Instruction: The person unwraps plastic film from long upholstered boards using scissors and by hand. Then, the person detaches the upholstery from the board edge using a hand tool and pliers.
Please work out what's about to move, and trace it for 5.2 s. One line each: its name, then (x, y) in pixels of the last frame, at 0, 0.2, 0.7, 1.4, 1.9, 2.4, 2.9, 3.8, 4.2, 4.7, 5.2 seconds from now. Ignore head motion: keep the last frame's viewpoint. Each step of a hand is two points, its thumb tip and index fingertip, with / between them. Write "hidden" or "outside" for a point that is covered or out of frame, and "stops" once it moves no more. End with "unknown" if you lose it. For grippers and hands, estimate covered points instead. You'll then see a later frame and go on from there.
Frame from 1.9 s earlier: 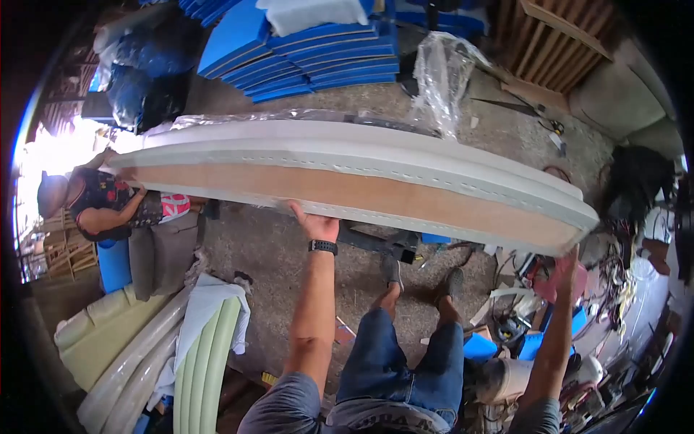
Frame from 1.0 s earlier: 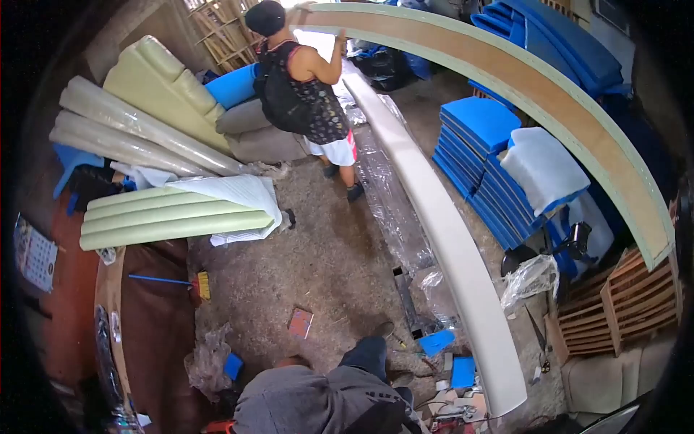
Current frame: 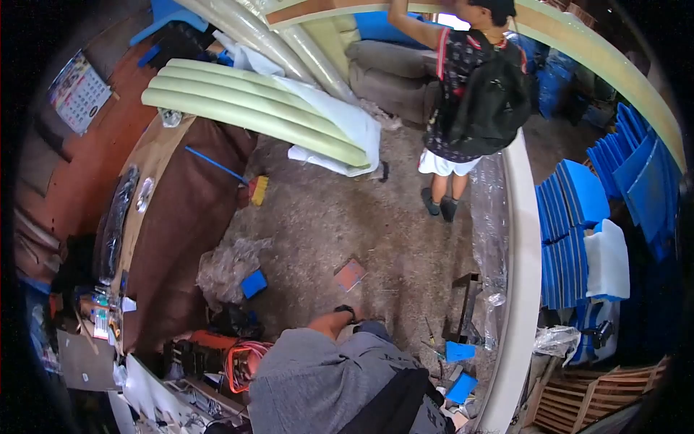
left hand: (366, 317)/(364, 314) (337, 322)/(333, 322) (360, 348)/(358, 347) (331, 350)/(331, 348) (302, 324)/(304, 326) (315, 336)/(315, 335) (310, 309)/(314, 309) (312, 315)/(311, 318) (311, 315)/(318, 316) (311, 307)/(312, 311) (345, 306)/(345, 309)
right hand: (450, 386)/(447, 386) (450, 381)/(448, 382) (459, 372)/(455, 376) (437, 353)/(438, 357) (410, 332)/(415, 335) (408, 315)/(413, 316) (415, 326)/(419, 330) (417, 333)/(419, 337) (410, 341)/(413, 344) (399, 354)/(398, 356) (413, 379)/(411, 379)

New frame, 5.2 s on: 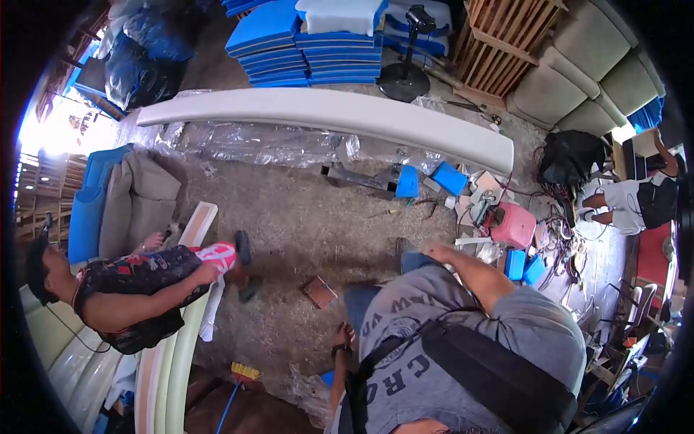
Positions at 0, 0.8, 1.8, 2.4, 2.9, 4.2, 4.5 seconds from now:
long white upholstered board: (331, 111) (331, 111) (392, 143) (369, 162) (362, 158) (352, 163) (350, 162)
left hand: (342, 321)/(346, 320) (355, 188)/(353, 188) (404, 142)/(410, 146) (383, 181)/(391, 179) (383, 174)/(390, 174) (379, 185)/(385, 183) (380, 186)/(384, 187)
right hand: (426, 253)/(427, 252) (508, 170)/(507, 174) (515, 160)/(510, 162) (513, 199)/(506, 202) (519, 202)/(512, 203) (506, 204)/(500, 207) (506, 206)/(499, 209)

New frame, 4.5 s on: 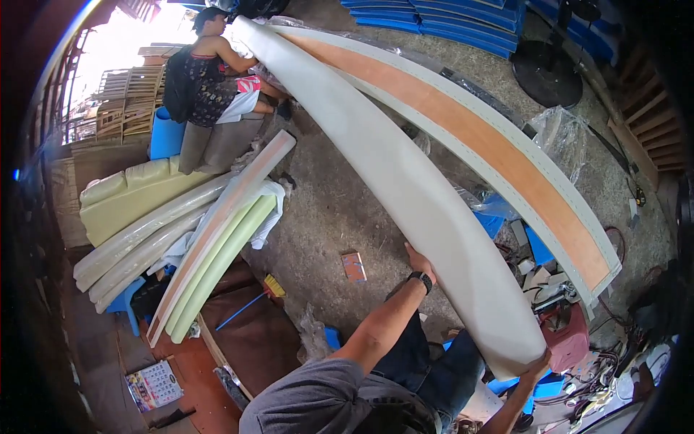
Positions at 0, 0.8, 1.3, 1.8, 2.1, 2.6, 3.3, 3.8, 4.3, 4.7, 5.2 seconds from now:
long white upholstered board: (399, 182) (400, 186) (401, 185) (402, 189) (414, 190) (446, 182) (467, 150) (426, 166) (426, 166) (426, 188) (454, 206)
long white upholstered board: (458, 119) (458, 119) (458, 119) (458, 119) (458, 119) (458, 119) (507, 132) (478, 130) (464, 121) (478, 135) (478, 135)
clear plastic film: (419, 139) (419, 139) (419, 139) (419, 139) (419, 139) (418, 149) (417, 162) (405, 228) (402, 233) (489, 197) (489, 197)
left hand: (413, 238)/(426, 235) (415, 235)/(428, 234) (415, 233)/(428, 230) (420, 236)/(432, 234) (417, 228)/(416, 223) (440, 208)/(436, 193) (449, 189)/(452, 191) (393, 237)/(396, 236) (395, 251)/(395, 248) (420, 246)/(430, 248) (450, 240)/(453, 242)
right hand: (550, 351)/(544, 342) (548, 352)/(545, 341) (548, 350)/(544, 341) (549, 351)/(544, 342) (552, 354)/(546, 347) (588, 334)/(585, 329) (610, 290)/(600, 283) (625, 309)/(625, 301) (602, 298)/(595, 294) (556, 325)/(555, 319) (560, 328)/(560, 323)

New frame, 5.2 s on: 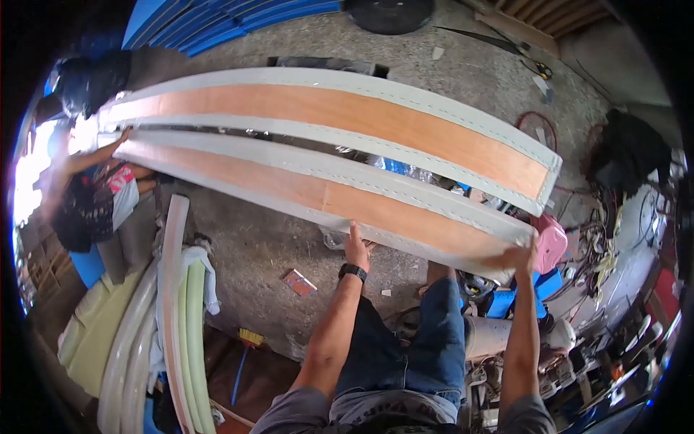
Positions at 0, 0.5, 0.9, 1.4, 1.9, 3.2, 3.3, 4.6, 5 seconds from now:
long white upholstered board: (325, 196) (349, 201) stops
thin metal prying tool: hidden hidden hidden hidden hidden hidden (381, 217) (477, 295) (479, 291)
left hand: (350, 225)/(358, 223) (377, 277)/(374, 269) (358, 289)/(355, 279) (388, 306)/(380, 295) (353, 315)/(348, 309) (343, 290)/(347, 286) (344, 291)/(348, 286) (470, 232)/(475, 216) (482, 225)/(479, 202)
right hand: (522, 240)/(520, 234) (484, 294)/(486, 287) (431, 330)/(414, 326) (435, 335)/(434, 332) (424, 333)/(427, 329) (375, 213)/(377, 207) (376, 213)/(379, 207) (464, 309)/(475, 300) (466, 301)/(477, 295)

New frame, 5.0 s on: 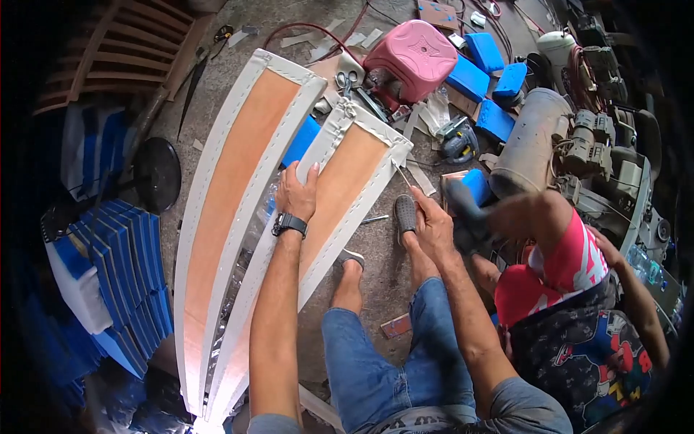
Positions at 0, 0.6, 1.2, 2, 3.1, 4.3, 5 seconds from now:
long white upholstered board: (301, 255) (301, 255) (301, 255) (260, 287) (274, 234) (275, 235) (268, 243)
thin metal prying tool: (410, 184) (411, 170) (402, 190) (415, 142) (377, 115) (374, 110) (389, 106)
left hand: (315, 167)/(294, 162) (336, 134)/(320, 138) (326, 143)/(313, 138) (300, 178)/(291, 172) (352, 120)/(328, 118) (351, 122)/(326, 115) (355, 128)/(326, 116)
right hand: (418, 206)/(415, 188) (428, 197)/(418, 176) (418, 212)/(413, 195) (424, 148)/(435, 151) (386, 117)/(396, 123) (387, 109)/(397, 114) (398, 104)/(417, 104)

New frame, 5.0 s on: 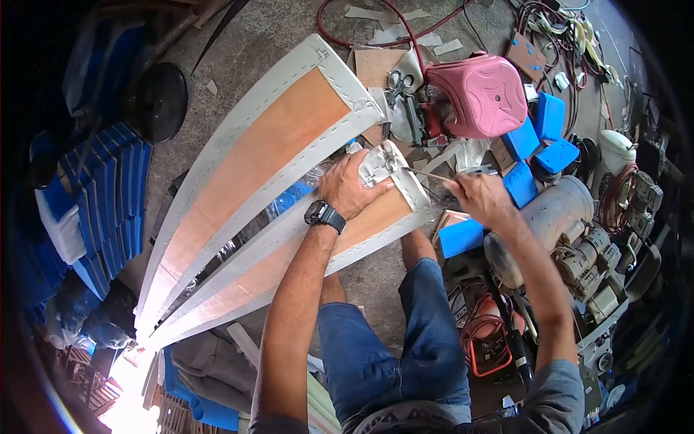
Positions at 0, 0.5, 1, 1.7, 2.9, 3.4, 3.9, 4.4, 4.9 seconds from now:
thin metal prying tool: (436, 177) (415, 174) (420, 183) (417, 183) (408, 195) (405, 194) (411, 194) (412, 179) (410, 182)
right hand: (447, 184)/(464, 189) (427, 182)/(437, 187) (430, 192)/(441, 199) (427, 192)/(438, 201) (421, 218)/(418, 195) (420, 218)/(413, 194) (431, 219)/(418, 195) (437, 199)/(418, 178) (432, 204)/(416, 180)

